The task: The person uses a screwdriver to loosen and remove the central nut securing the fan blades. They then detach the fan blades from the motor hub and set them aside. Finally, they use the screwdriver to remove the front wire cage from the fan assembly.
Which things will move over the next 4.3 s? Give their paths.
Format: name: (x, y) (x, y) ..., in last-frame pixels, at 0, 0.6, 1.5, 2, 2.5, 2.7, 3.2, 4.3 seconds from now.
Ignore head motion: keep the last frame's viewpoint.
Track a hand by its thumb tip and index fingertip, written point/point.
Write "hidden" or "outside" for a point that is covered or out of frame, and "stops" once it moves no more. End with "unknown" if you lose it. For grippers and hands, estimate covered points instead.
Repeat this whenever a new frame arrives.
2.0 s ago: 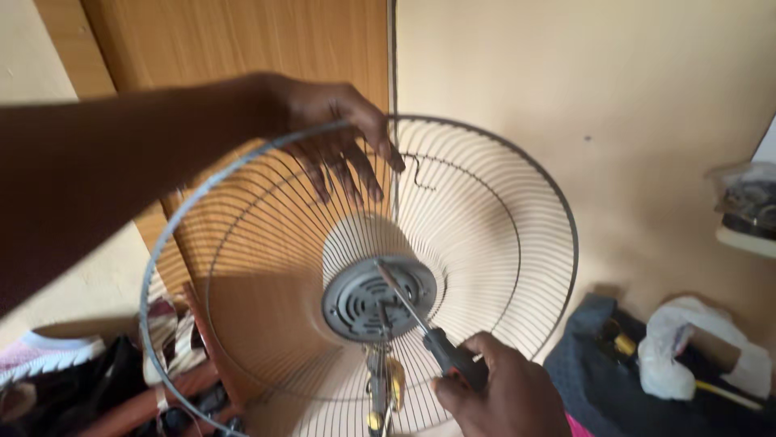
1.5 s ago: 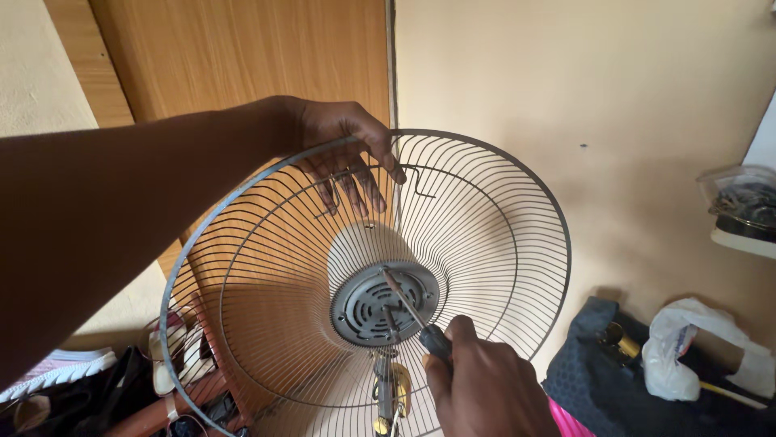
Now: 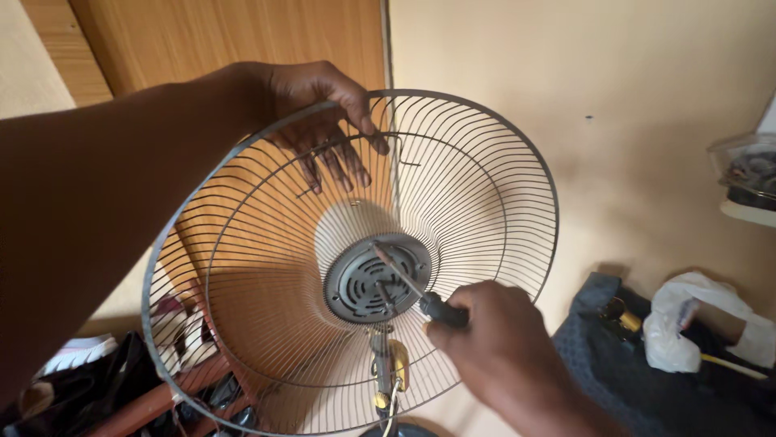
black and red screwdriver: (433, 306) (449, 289) (453, 281) (439, 302) (450, 314) (441, 307) (438, 304) (453, 299)
right hand: (428, 329)/(444, 322) (443, 261)/(434, 279) (474, 312)/(461, 269) (441, 323)/(447, 324) (453, 305)/(448, 319) (462, 357)/(467, 307) (448, 330)/(464, 305) (471, 329)/(486, 308)

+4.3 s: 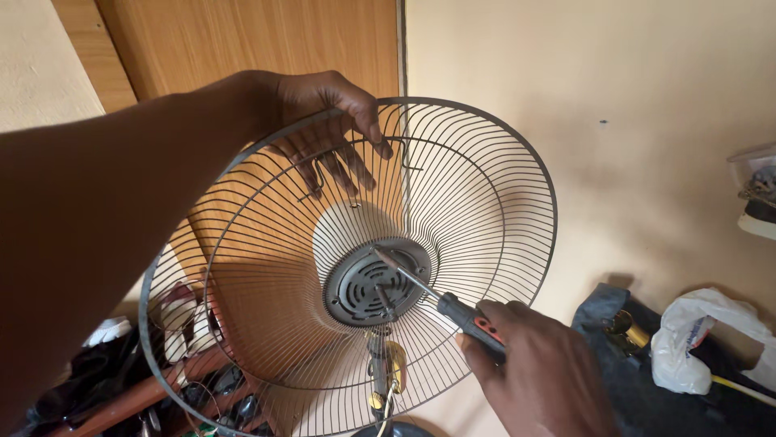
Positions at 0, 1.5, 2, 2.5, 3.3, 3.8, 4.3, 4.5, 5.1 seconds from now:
black and red screwdriver: (451, 308) (447, 308) (432, 318) (445, 312) (430, 311) (431, 311) (436, 303) (433, 304) (446, 323)
left hand: (376, 130)/(383, 162) (373, 135)/(382, 165) (369, 132)/(379, 163) (365, 133)/(376, 166) stops
right hand: (467, 340)/(484, 319) (461, 327)/(485, 310) (445, 337)/(457, 339) (456, 340)/(466, 320) (450, 316)/(457, 331) (448, 365)/(458, 329) (449, 332)/(469, 291) (440, 323)/(467, 334) (447, 322)/(452, 337)

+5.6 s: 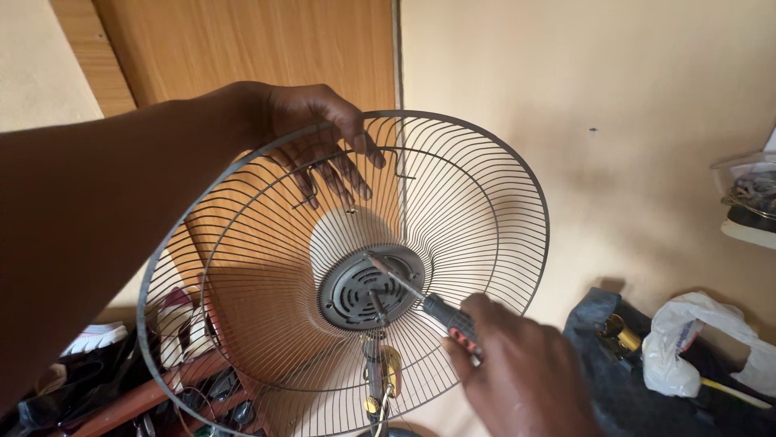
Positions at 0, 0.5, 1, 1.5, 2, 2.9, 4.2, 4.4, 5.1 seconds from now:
black and red screwdriver: (435, 307) (448, 323) (439, 305) (440, 296) (435, 296) (428, 330) (436, 319) (443, 325) (440, 317)
right hand: (457, 342)/(477, 321) (467, 307)/(459, 335) (456, 333)/(474, 303) (480, 332)/(474, 288) (443, 320)/(470, 303) (434, 359)/(447, 352) (451, 334)/(466, 356) (466, 315)/(445, 343) (447, 341)/(477, 344)

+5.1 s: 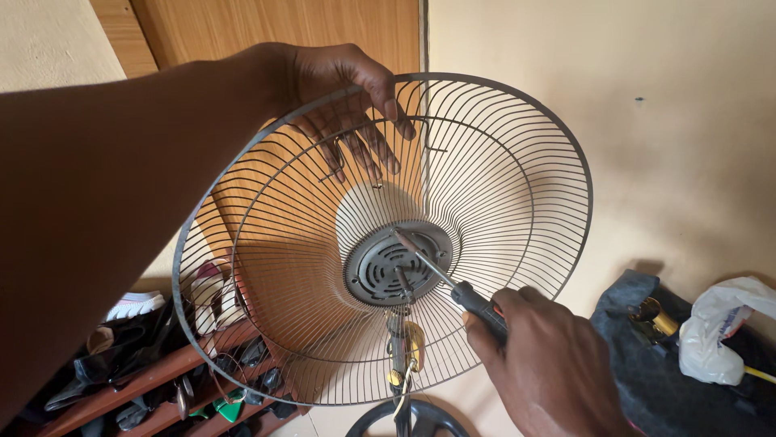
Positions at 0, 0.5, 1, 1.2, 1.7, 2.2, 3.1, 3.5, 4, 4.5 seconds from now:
black and red screwdriver: (466, 297) (465, 307) (502, 390) (510, 389) (524, 418) (433, 395) (427, 253) (419, 208) (385, 218) (379, 201)
left hand: (389, 110)/(403, 140) (377, 114)/(396, 143) (323, 116)/(327, 103) (319, 107)/(324, 106) (338, 160)/(325, 121) outside/(179, 430) (326, 316)/(330, 319) (344, 279)/(349, 284) (322, 289)/(311, 292) (323, 269)/(308, 270)
right hand: (473, 322)/(504, 327) (492, 292)/(453, 325) (505, 388)/(482, 403) (521, 392)/(496, 403) (532, 415)/(507, 433) outside/(417, 427) (401, 295)/(416, 283) (393, 242)/(405, 236) (356, 256)/(373, 251) (346, 238)/(363, 236)

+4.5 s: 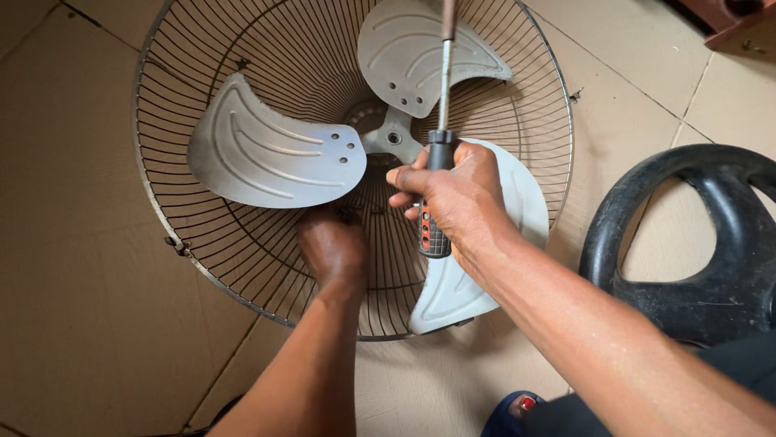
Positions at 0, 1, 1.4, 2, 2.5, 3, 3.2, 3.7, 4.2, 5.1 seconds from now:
black and red screwdriver: (443, 134) (437, 136) (471, 108) (458, 202) (533, 307) (510, 235) (509, 249) (502, 263) (490, 255) (478, 352)
small metal screw: hidden hidden (404, 137) (409, 244) (431, 252) (449, 258) hidden hidden hidden (428, 267)
left hand: (357, 210)/(342, 208) (343, 210)/(337, 209) (390, 141)/(396, 136) (404, 244)/(407, 242) (451, 334)/(452, 325) (442, 254)/(453, 274) (439, 266)/(453, 279) (446, 274)/(455, 287) (438, 266)/(445, 271) (427, 275)/(429, 277)
right hand: (393, 173)/(414, 174) (398, 179)/(418, 179) (427, 134)/(433, 131) (426, 249)/(427, 234) (481, 346)/(490, 334) (468, 263)/(478, 263) (462, 272)/(469, 270) (461, 274)/(467, 277) (453, 269)/(462, 266) (462, 373)/(464, 369)

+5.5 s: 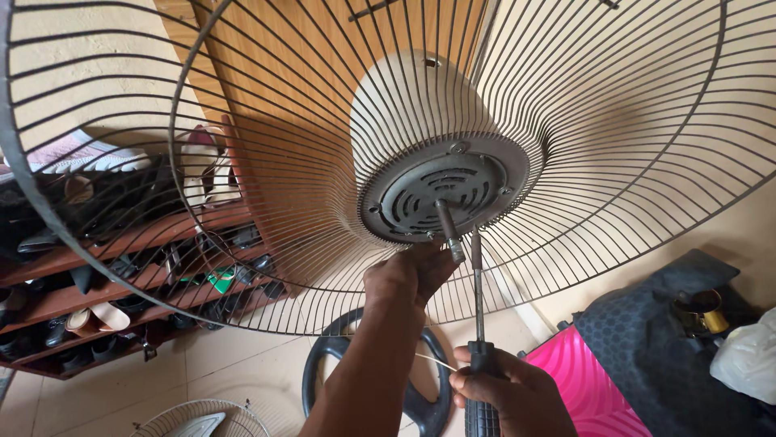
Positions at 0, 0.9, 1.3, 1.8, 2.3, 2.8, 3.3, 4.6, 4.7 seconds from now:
black and red screwdriver: (481, 345) (478, 333) (513, 250) (520, 217) (523, 217) (521, 218) (502, 345) (482, 342) (482, 342)
left hand: (430, 245)/(434, 247) (424, 240)/(428, 241) (423, 239)/(428, 240) (431, 232)/(431, 238) (430, 233)/(430, 238) (428, 227)/(426, 235) (421, 236)/(428, 233) stops
right hand: (462, 374)/(465, 361) (464, 371)/(458, 356) (491, 282)/(476, 271) (487, 245)/(478, 235) (490, 245)/(483, 234) (487, 245)/(477, 234) (489, 371)/(491, 357) (475, 365)/(480, 360) (477, 368)/(480, 366)

